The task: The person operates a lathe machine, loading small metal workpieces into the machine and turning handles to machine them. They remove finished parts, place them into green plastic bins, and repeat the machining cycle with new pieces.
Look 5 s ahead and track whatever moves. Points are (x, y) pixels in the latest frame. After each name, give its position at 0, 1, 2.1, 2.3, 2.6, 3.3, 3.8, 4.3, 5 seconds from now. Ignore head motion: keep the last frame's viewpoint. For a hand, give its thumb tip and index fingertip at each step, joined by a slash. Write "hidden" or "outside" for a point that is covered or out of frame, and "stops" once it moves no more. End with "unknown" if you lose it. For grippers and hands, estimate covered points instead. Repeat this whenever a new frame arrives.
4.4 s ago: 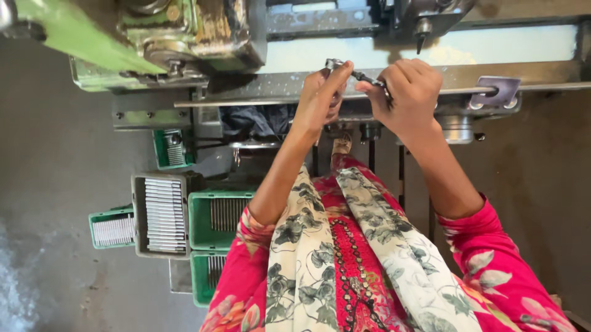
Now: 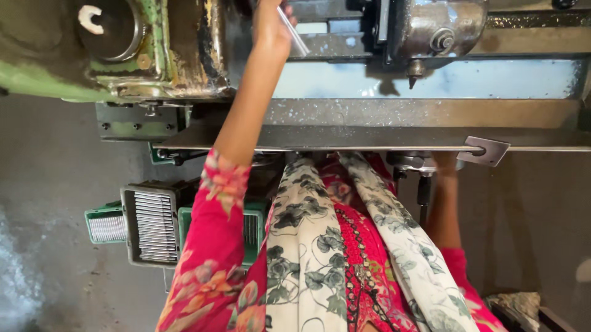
steel shaft: (293, 30) (250, 171) (250, 207) (264, 224) (234, 209) (240, 229) hidden hidden hidden
round drive collar with bolt: hidden (250, 167) (234, 193) (248, 199) (297, 176) (370, 187) (362, 178) (361, 178) (343, 182)
left hand: outside (268, 155)/(266, 167) (240, 177)/(245, 190) (233, 187)/(250, 198) (244, 205)/(238, 210) (245, 229)/(239, 216) (235, 275)/(215, 269) (227, 271)/(218, 266) (220, 266)/(219, 260)
right hand: (440, 125)/(445, 120) (284, 154)/(276, 163) (252, 189)/(261, 190) (245, 205)/(247, 199) (292, 178)/(296, 175) (381, 190)/(381, 188) (372, 180)/(372, 178) (371, 180)/(371, 177) (350, 183)/(352, 179)

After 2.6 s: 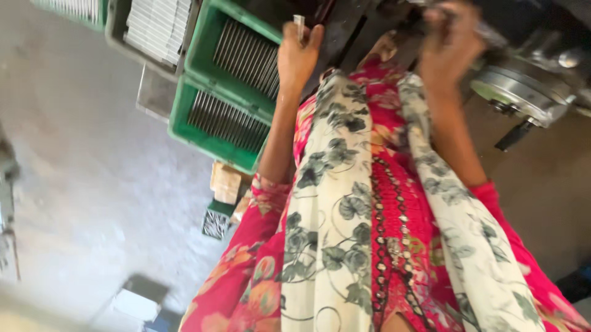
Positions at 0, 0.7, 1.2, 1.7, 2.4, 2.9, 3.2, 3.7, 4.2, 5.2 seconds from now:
steel shaft: (299, 28) (266, 71) hidden hidden hidden hidden hidden hidden hidden hidden
steel shaft: hidden hidden hidden hidden (242, 105) outside (403, 9) (393, 51) (337, 94) (439, 37)
round drive collar with bolt: (441, 13) (471, 90) (467, 75) (462, 77) (436, 71) outside (408, 10) (396, 46) (419, 34) (464, 9)
left hand: (316, 29)/(303, 32) (272, 74)/(273, 54) (234, 122)/(214, 104) (226, 113)/(216, 103) (234, 98)/(232, 92) outside (400, 4)/outside (396, 57)/(394, 27) (403, 155)/(410, 124) (481, 16)/(472, 15)
right hand: (432, 12)/(439, 10) (484, 98)/(488, 96) (481, 83)/(483, 80) (476, 83)/(478, 79) (448, 75)/(453, 71) outside (417, 20)/(426, 15) (425, 64)/(421, 58) (388, 128)/(394, 147) (483, 51)/(505, 33)

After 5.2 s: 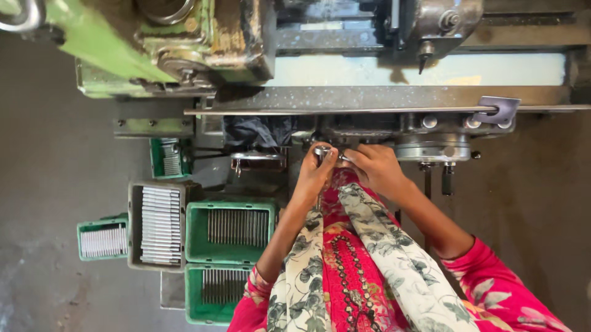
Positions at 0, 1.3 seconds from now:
steel shaft: (320, 171) (345, 15)
round drive collar with bolt: (322, 152) outside
left hand: (332, 151)/(331, 151) outside
right hand: (348, 165)/(348, 154) outside

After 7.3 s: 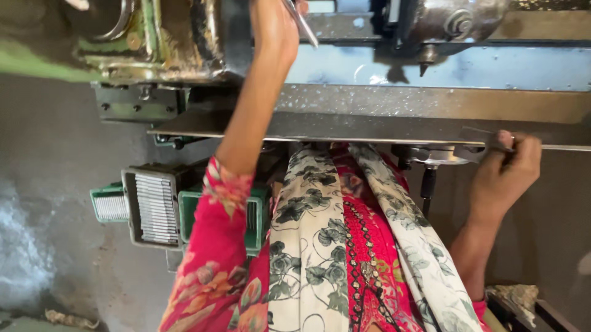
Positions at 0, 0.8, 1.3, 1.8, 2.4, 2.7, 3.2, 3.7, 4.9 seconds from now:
steel shaft: (303, 25) (324, 140) (304, 209) (286, 198) (195, 219) (243, 225) (270, 218) (236, 240) (232, 233)
round drive collar with bolt: hidden (338, 96) (319, 188) (285, 163) (175, 190) (243, 200) (276, 206) (232, 216) (231, 220)
black hex key: hidden (344, 196) (342, 241) (326, 238) (331, 256) (298, 259) (302, 242) (305, 246) (296, 254)
flat metal gauge plate: (482, 143) (343, 174) (343, 218) (318, 211) (326, 218) (286, 227) (307, 224) (301, 224) (301, 237)
left hand: outside (293, 108)/(361, 114) (240, 244)/(359, 188) (263, 189)/(316, 171) (156, 198)/(196, 205) (226, 218)/(260, 203) (261, 218)/(288, 200) (221, 238)/(252, 219) (215, 240)/(249, 223)
right hand: (508, 130)/(504, 146) (341, 169)/(346, 168) (336, 224)/(355, 210) (311, 206)/(325, 203) (318, 237)/(334, 216) (277, 237)/(287, 228) (291, 232)/(305, 216) (291, 218)/(291, 214) (282, 238)/(288, 221)

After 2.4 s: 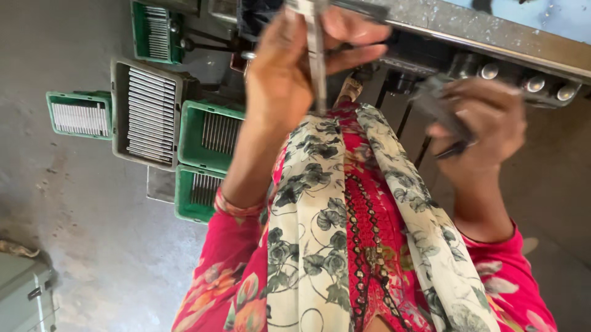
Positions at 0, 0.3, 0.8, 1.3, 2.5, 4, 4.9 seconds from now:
steel shaft: (316, 60) (378, 81) (398, 88) (360, 102) (361, 90) (364, 95) (198, 155)
round drive collar with bolt: (307, 5) (397, 41) (418, 69) (371, 63) (374, 66) hidden (174, 131)
black hex key: (451, 150) (406, 151) (388, 144) (393, 148) (373, 160) (427, 140) hidden
flat metal gauge plate: (443, 111) (386, 119) (392, 128) (384, 128) (375, 144) (420, 111) outside
left hand: (275, 10)/(323, 39) (368, 60)/(409, 56) (397, 80)/(428, 68) (360, 85)/(380, 83) (347, 89)/(379, 84) (365, 103)/(364, 60) (179, 118)/(189, 133)
right hand: (441, 126)/(469, 102) (375, 126)/(405, 110) (374, 133)/(404, 112) (376, 117)/(392, 106) (357, 141)/(373, 120) (405, 102)/(401, 94) outside

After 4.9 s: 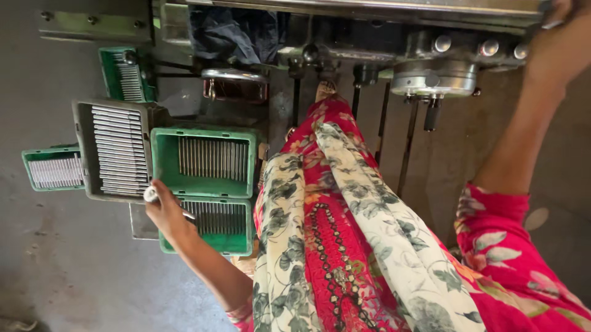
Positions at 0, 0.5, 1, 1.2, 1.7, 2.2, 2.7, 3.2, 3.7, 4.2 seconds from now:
steel shaft: (177, 211) (199, 205) (202, 155) (221, 125) (230, 168) (254, 105) (268, 118) (265, 131) (245, 145) (290, 152)
round drive collar with bolt: (151, 195) (164, 194) (198, 148) (218, 118) (207, 151) (252, 100) (268, 116) (265, 129) (240, 141) (266, 124)
left hand: (154, 182)/(166, 193) (175, 176)/(180, 187) (206, 132)/(212, 143) (230, 109)/(232, 127) (213, 132)/(222, 150) (265, 87)/(268, 102) (281, 97)/(276, 109) (286, 109)/(274, 122) (236, 125)/(221, 122) (257, 113)/(259, 131)
right hand: (575, 3)/(570, 8) (440, 25)/(442, 40) (370, 82)/(374, 80) (381, 60)/(388, 59) (448, 10)/(455, 11) (289, 83)/(280, 93) (303, 97)/(297, 111) (289, 112)/(290, 125) (234, 147)/(255, 142) (262, 133)/(272, 119)

